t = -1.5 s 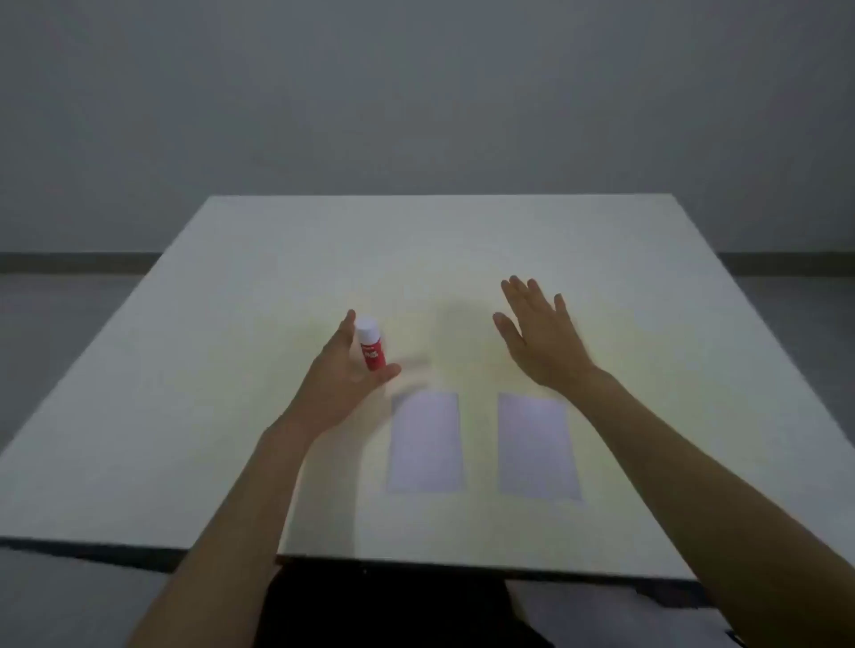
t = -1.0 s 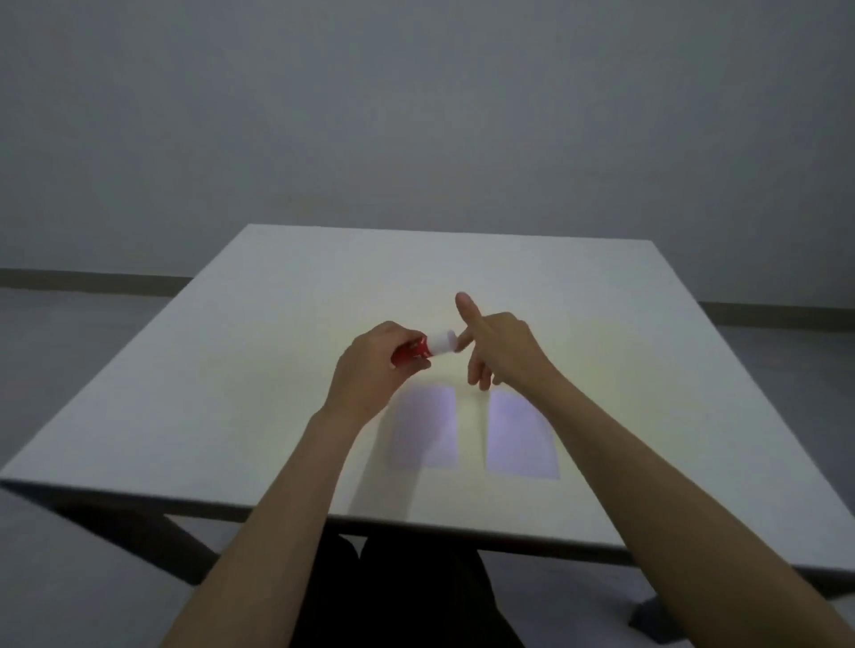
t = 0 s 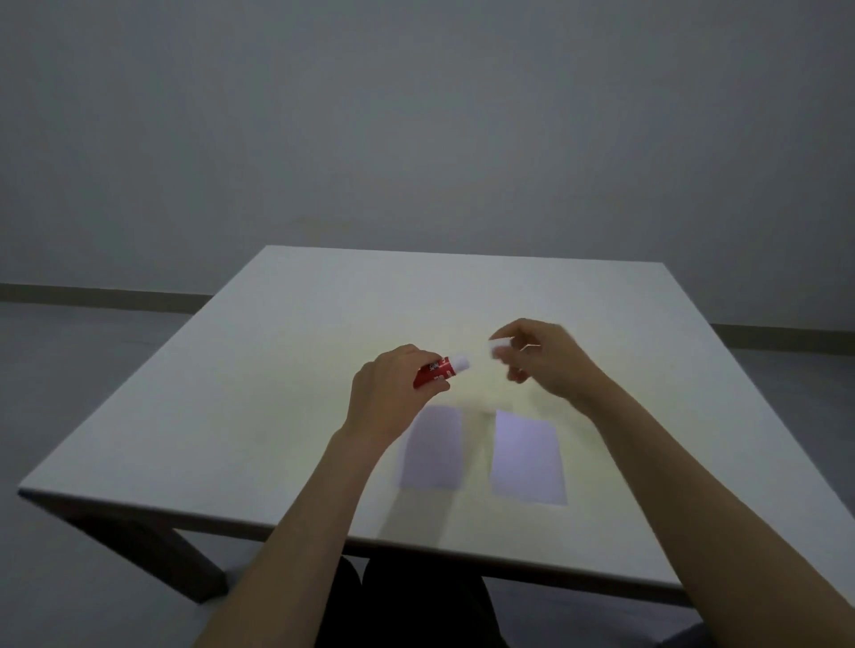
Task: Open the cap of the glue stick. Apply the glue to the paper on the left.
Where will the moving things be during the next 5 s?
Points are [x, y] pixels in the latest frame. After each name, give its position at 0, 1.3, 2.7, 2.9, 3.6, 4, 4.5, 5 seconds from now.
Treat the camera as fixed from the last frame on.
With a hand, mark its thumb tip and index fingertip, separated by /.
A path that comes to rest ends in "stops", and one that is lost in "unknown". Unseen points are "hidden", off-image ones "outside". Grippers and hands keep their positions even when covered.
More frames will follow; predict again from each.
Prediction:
red glue stick: [432, 373] [455, 346] [462, 402] [453, 409] [470, 445] [494, 440] [479, 417] [451, 419]
white glue stick cap: [501, 347] [577, 386] stops
left hand: [444, 376]/[440, 363] [456, 332]/[453, 327] [414, 461]/[418, 398] [413, 471]/[419, 404] [413, 472]/[418, 403] [413, 473]/[419, 403] stops
right hand: [497, 353]/[493, 348] [482, 344]/[468, 357] [463, 393]/[461, 388] [451, 402]/[449, 394] [467, 449]/[459, 440] [493, 444]/[482, 434] [480, 418]/[472, 408] [453, 417]/[447, 410]

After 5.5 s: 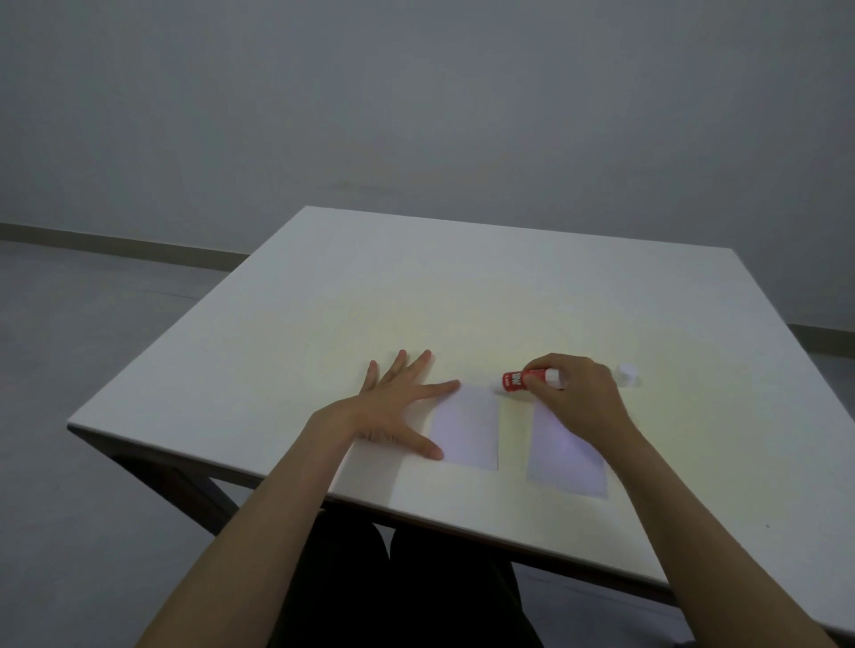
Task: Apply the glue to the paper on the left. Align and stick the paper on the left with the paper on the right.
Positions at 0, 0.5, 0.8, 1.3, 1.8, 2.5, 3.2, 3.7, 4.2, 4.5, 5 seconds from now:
red glue stick: [528, 379] [517, 381] [489, 425] [495, 423] [529, 364] [400, 313] stops
white paper sheet: [466, 426] [466, 426] [466, 426] [466, 426] [466, 426] [466, 426] [466, 426] [457, 433] [505, 375] [521, 360] [532, 368]
left hand: [442, 455]/[457, 378] [440, 455]/[456, 379] [438, 455]/[455, 379] [439, 457]/[453, 376] [452, 409]/[458, 351] [403, 295]/[404, 323] [400, 314]/[401, 320] [407, 322]/[354, 292] [426, 335]/[429, 355] [495, 372]/[497, 394] [502, 366]/[504, 372]
right hand: [527, 375]/[524, 376] [519, 375]/[515, 375] [493, 423]/[482, 423] [500, 420]/[490, 419] [546, 360]/[533, 377] [506, 413]/[511, 389] [440, 488]/[455, 481] [419, 495]/[443, 480] [518, 363]/[510, 363] [567, 379]/[553, 372] [571, 405]/[559, 413]

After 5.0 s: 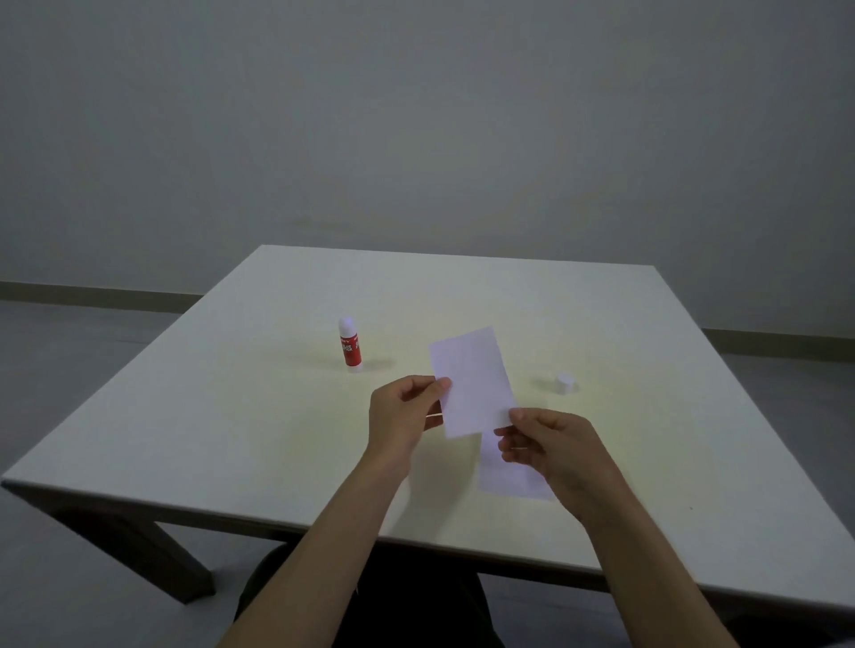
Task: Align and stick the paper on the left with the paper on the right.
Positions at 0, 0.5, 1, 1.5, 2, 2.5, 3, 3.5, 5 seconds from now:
white paper sheet: [473, 382] [511, 417] [512, 443] [511, 447] [511, 451] [511, 455] [505, 448] [505, 454] [489, 452]
left hand: [448, 383]/[449, 388] [487, 405]/[481, 413] [483, 434]/[481, 439] [484, 436]/[481, 442] [485, 443]/[476, 442] [504, 469]/[501, 413] [508, 489]/[494, 409] [505, 489]/[479, 398] [484, 490]/[469, 404]
right hand: [510, 413]/[498, 421] [542, 423]/[542, 434] [543, 449]/[548, 466] [545, 455]/[547, 466] [555, 464]/[556, 469] [549, 460]/[547, 453] [516, 480]/[504, 470] [542, 440]/[547, 455] [491, 445]/[483, 406]

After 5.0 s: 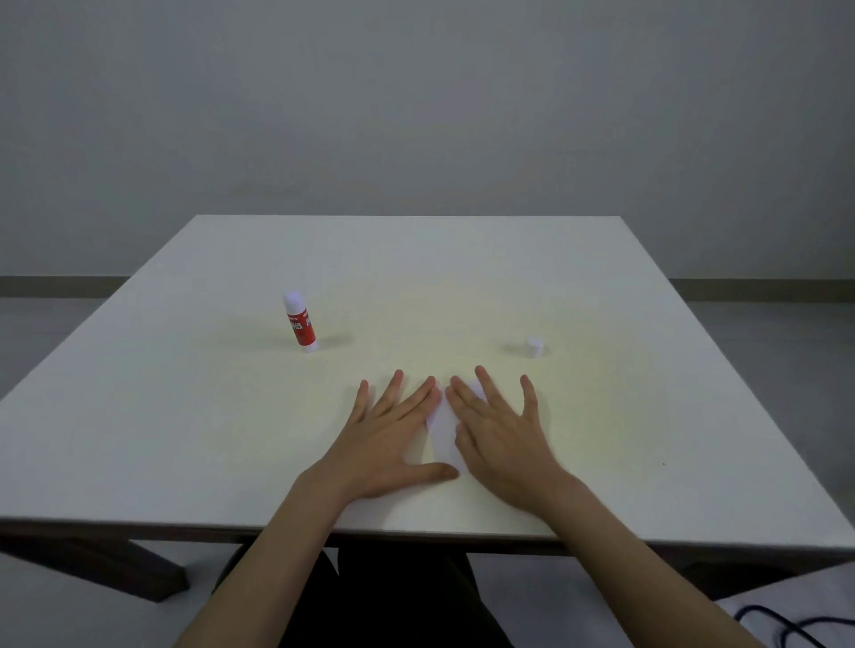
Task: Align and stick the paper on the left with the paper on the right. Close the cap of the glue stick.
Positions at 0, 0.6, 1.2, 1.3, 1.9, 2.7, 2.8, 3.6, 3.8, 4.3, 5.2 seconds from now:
red glue stick: [302, 325] [302, 325] [302, 325] [302, 325] [302, 325] [302, 325] [302, 325] [302, 325] [302, 325] [302, 325] [400, 314]
white paper sheet: [458, 428] [458, 428] [458, 428] [458, 428] [458, 428] [458, 428] [458, 428] [433, 418] [422, 419] stops
left hand: [455, 467]/[436, 377] [447, 467]/[434, 377] [447, 467]/[435, 374] [445, 467]/[435, 374] [444, 470]/[434, 375] [440, 466]/[434, 375] [442, 467]/[434, 375] [404, 426]/[401, 358] [398, 432]/[400, 364] [345, 351]/[325, 301] [402, 310]/[412, 290]
right hand: [460, 420]/[450, 379] [464, 430]/[479, 377] [452, 475]/[438, 426] [435, 465]/[418, 426] [493, 427]/[480, 379] [470, 417]/[469, 370] [460, 435]/[458, 383] [398, 429]/[397, 381] [393, 431]/[387, 381] [483, 365]/[480, 327] [406, 358]/[391, 314]

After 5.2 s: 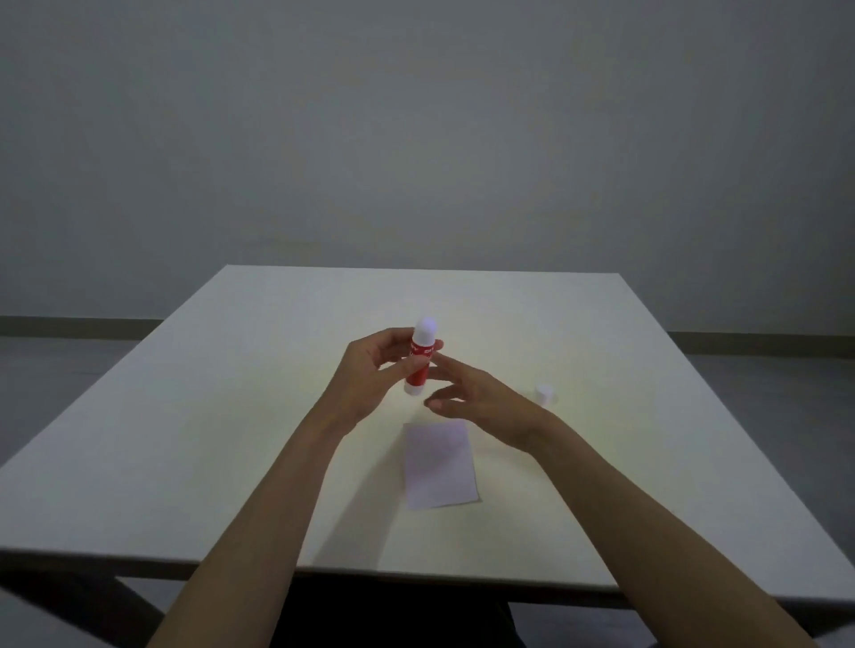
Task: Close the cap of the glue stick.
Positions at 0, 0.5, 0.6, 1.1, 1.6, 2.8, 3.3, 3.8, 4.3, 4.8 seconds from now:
red glue stick: [421, 361] [439, 365] [439, 366] [439, 376] [431, 370] [404, 374] [417, 385] [425, 396] [421, 402] [348, 381]
white glue stick cap: [545, 394] [545, 394] [545, 394] [545, 394] [545, 394] [544, 396] [465, 372] [451, 389] [444, 392] [343, 358]
left hand: [423, 357]/[433, 339] [451, 355]/[433, 346] [460, 355]/[421, 344] [433, 359]/[455, 351] [443, 362]/[425, 354] [420, 376]/[411, 365] [435, 390]/[424, 367] [445, 397]/[435, 380] [442, 404]/[420, 392] [367, 372]/[344, 377]
right hand: [425, 402]/[412, 360] [420, 391]/[433, 394] [419, 385]/[428, 399] [438, 401]/[410, 395] [421, 397]/[428, 379] [542, 402]/[532, 373] [459, 384]/[464, 366] [456, 375]/[450, 355] [432, 368]/[476, 400] [438, 465]/[434, 419]

